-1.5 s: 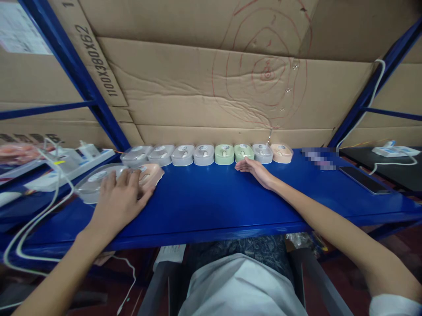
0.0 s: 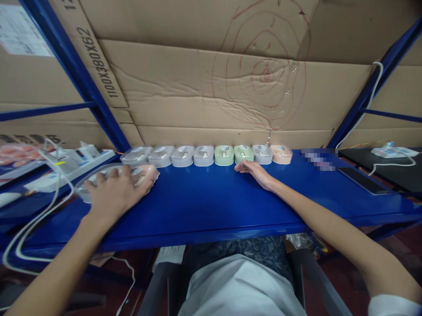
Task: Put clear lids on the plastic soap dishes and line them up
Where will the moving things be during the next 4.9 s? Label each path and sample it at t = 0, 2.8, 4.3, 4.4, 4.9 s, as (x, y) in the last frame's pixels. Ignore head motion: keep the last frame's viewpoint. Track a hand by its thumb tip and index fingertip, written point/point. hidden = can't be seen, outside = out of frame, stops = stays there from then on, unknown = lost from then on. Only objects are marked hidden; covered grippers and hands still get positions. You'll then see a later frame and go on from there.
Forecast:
peach soap dish base: (282, 156) (286, 173) (236, 182) stops
clear plastic lid: (282, 151) (286, 167) (237, 176) (237, 176) (243, 167)
left hand: (152, 179)/(127, 174) (158, 172)/(150, 158) (238, 195)/(235, 171) (238, 195)/(235, 171) (236, 196)/(235, 159)
right hand: (242, 158)/(236, 168) (284, 173)/(290, 168) (240, 196)/(230, 173) (240, 197)/(229, 173) (245, 184)/(236, 164)

